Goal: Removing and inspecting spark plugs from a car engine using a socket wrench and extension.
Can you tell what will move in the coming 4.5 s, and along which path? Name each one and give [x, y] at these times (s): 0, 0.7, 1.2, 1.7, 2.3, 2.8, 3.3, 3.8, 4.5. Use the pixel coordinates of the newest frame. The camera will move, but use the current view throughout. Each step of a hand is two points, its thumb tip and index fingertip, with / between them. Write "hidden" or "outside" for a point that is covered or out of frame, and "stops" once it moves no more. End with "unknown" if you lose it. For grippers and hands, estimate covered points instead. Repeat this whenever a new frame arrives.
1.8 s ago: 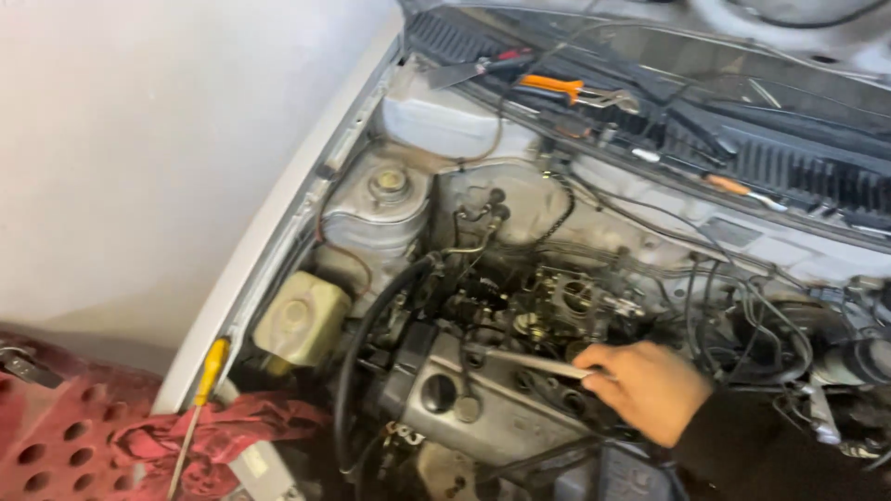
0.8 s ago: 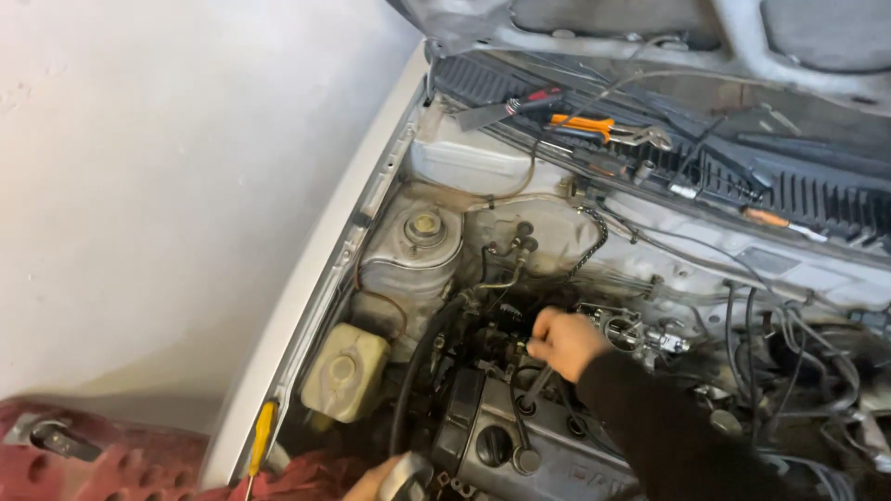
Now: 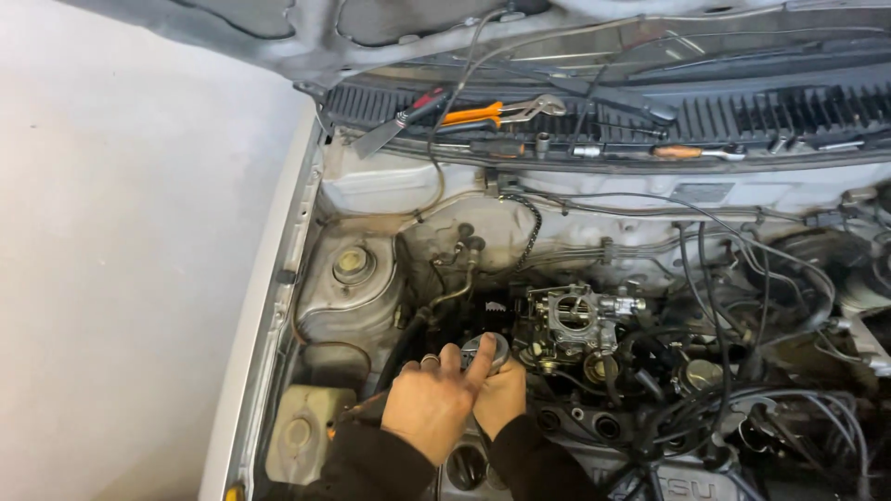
long steel spark plug socket extension: hidden hidden hidden hidden hidden hidden [490, 376] [546, 325] [537, 343]
chrome ratchet wrench with orange handle: [448, 366] [459, 369] [454, 355] [456, 340] [457, 379] [449, 344] [462, 320] [506, 266] [503, 289]
left hand: [459, 389]/[486, 334] [466, 371]/[483, 335] [463, 363]/[451, 372] [473, 345]/[452, 331] [447, 404]/[431, 389] [457, 351]/[452, 343] [492, 339]/[471, 299] [541, 280]/[537, 217] [532, 306]/[536, 253]
right hand: [459, 367]/[466, 374] [463, 367]/[467, 369] [461, 364]/[462, 367] [456, 363]/[470, 374] [464, 341]/[476, 353] [464, 354]/[471, 352] [480, 351]/[481, 358] [538, 297]/[531, 285] [531, 320]/[523, 307]

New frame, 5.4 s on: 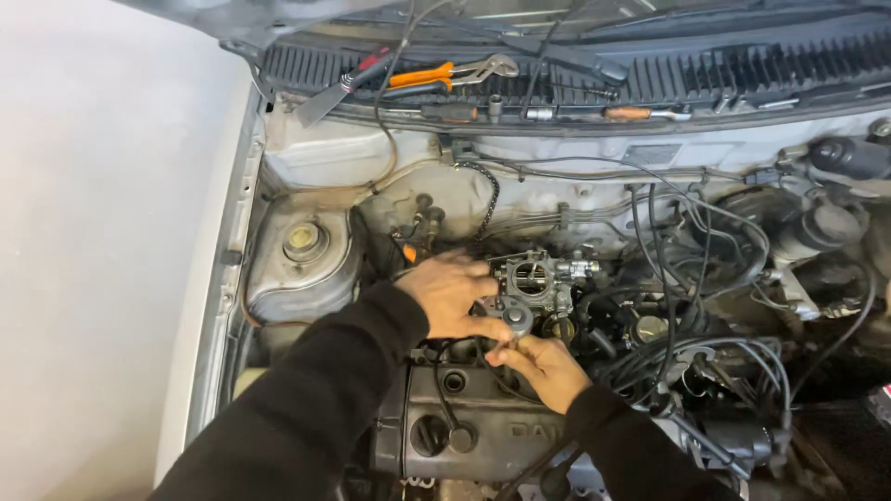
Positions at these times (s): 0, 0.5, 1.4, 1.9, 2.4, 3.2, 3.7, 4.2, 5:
long steel spark plug socket extension: hidden hidden [516, 369] [524, 347] [604, 362] hidden hidden hidden [727, 414]
chrome ratchet wrench with orange handle: [480, 298] [491, 358] [470, 291] [496, 270] [573, 278] [559, 336] [545, 333] [533, 356] [657, 309]
left hand: [502, 342]/[483, 298] [523, 377]/[488, 366] [493, 309]/[457, 294] [512, 286]/[489, 280] [592, 295]/[561, 275] [557, 349]/[570, 327] [554, 375]/[535, 328] [519, 372]/[514, 357] [665, 334]/[649, 299]
right hand: [504, 350]/[499, 351] [516, 331]/[509, 322] [474, 302]/[471, 292] [505, 281]/[508, 285] [570, 283]/[576, 281] [565, 363]/[569, 347] [552, 345]/[562, 340] [557, 350]/[560, 343] [648, 315]/[633, 288]

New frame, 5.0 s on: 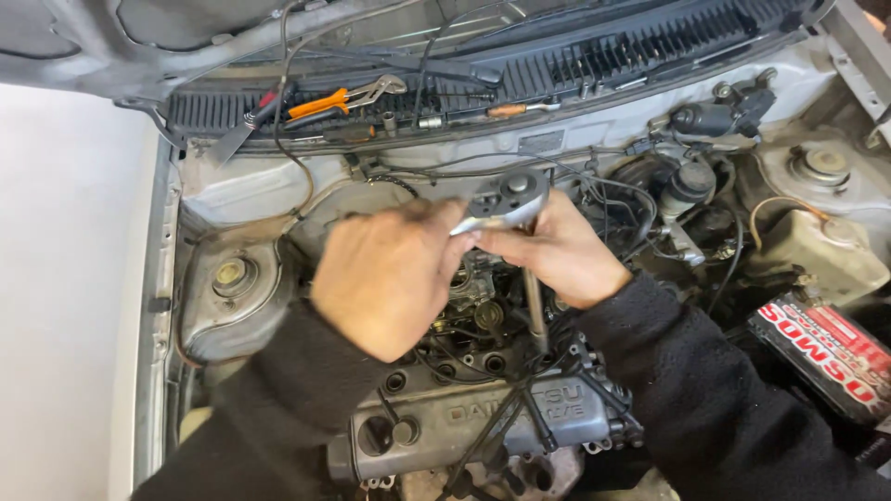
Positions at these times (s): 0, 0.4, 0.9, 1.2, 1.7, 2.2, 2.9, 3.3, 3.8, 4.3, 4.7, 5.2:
long steel spark plug socket extension: [533, 295] [519, 284] [512, 267] [505, 282] [543, 320] [575, 347] [537, 305] [558, 329] [585, 308] [549, 294] [556, 333] [555, 349]
chrome ratchet wrench with orange handle: [459, 227] [442, 253] [391, 251] [371, 259] [437, 295] [486, 334] [419, 300] [468, 315] [541, 263] [491, 237] [508, 277] [515, 282]
bundle of black spark plug wires: [564, 306] [564, 306] [576, 315] [581, 307] [602, 305] [603, 308] [591, 313] [589, 314] [594, 310] [526, 330] stops
left hand: [466, 242]/[456, 222] [455, 267]/[451, 239] [412, 261]/[398, 227] [390, 278]/[376, 238] [456, 308]/[447, 270] [497, 353]/[497, 294] [436, 314]/[427, 271] [478, 331]/[474, 287] [539, 282]/[540, 240] [497, 249]/[495, 228] [516, 289]/[518, 277] [529, 303]/[506, 265]
right hand: [478, 242]/[464, 224] [564, 303]/[568, 282] [564, 373]/[555, 338] [542, 370]/[532, 329] [512, 332]/[513, 328] [523, 330]/[527, 321] [537, 348]/[531, 348] [537, 349]/[528, 348] [540, 358]/[525, 346] [595, 315]/[595, 306] [559, 267]/[548, 271] [563, 287]/[550, 288]

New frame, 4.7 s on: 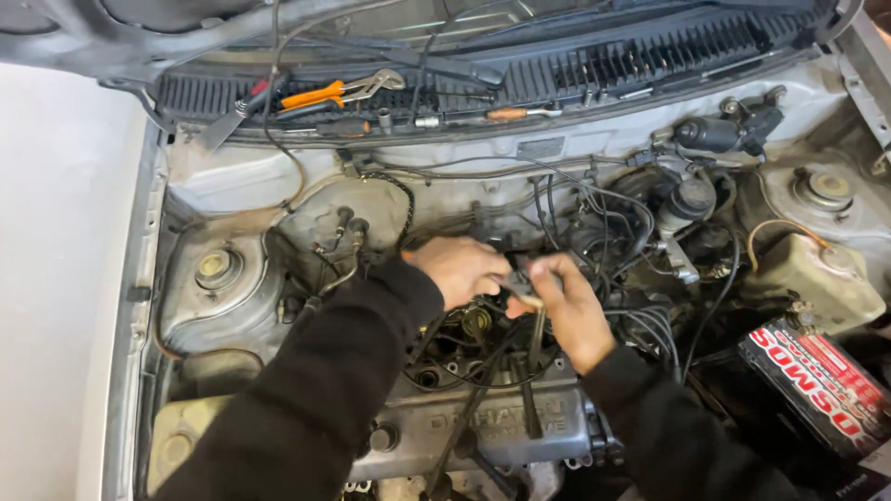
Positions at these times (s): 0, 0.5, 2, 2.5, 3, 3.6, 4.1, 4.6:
chrome ratchet wrench with orange handle: [490, 274] [497, 278] [230, 451] outside hidden hidden hidden hidden
left hand: [497, 287]/[500, 275] [511, 301]/[489, 260] [238, 452]/[254, 437] outside unknown
right hand: [543, 266]/[532, 269] [546, 286]/[533, 285] [526, 270]/[526, 289] [556, 233]/[542, 265] [564, 275]/[547, 310] [523, 303]/[554, 309] [516, 334]/[513, 323] [494, 409]/[512, 386]

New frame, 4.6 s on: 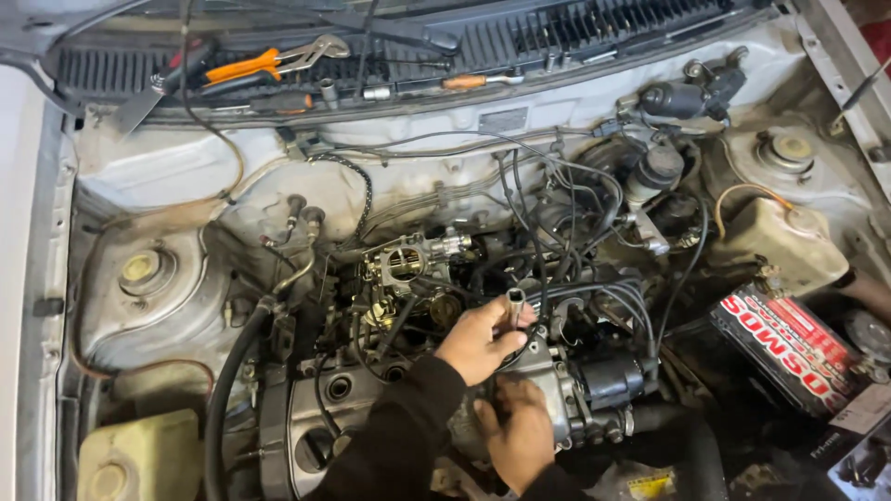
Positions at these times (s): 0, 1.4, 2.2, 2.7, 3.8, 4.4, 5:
long steel spark plug socket extension: [514, 315] [508, 304] [521, 300] [523, 296] [519, 298] [529, 295] [527, 291]
left hand: [522, 332]/[518, 316] [528, 320]/[513, 312] [536, 321]/[519, 313] [538, 320]/[521, 310] [540, 315]/[520, 309] [543, 324]/[529, 300] [545, 316]/[525, 306]
right hand: [479, 407]/[497, 380] [478, 381]/[487, 386] [482, 379]/[489, 381] stops

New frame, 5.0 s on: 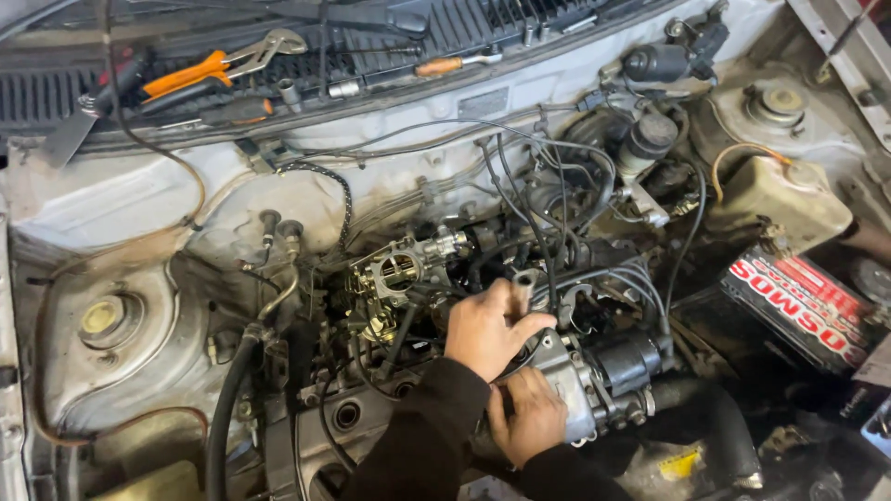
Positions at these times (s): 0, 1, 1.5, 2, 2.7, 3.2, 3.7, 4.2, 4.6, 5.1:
long steel spark plug socket extension: [523, 292] [535, 295] [527, 306] [515, 296] [511, 240] [389, 279] [425, 305] [460, 332] [457, 340] [464, 331]
left hand: [546, 317]/[523, 308] [549, 321]/[536, 305] [552, 325]/[518, 304] [536, 307]/[515, 297] [525, 213]/[506, 210] [385, 250]/[371, 247] [424, 283]/[411, 276] [471, 353]/[467, 340] [475, 352]/[451, 339] [486, 348]/[464, 333]

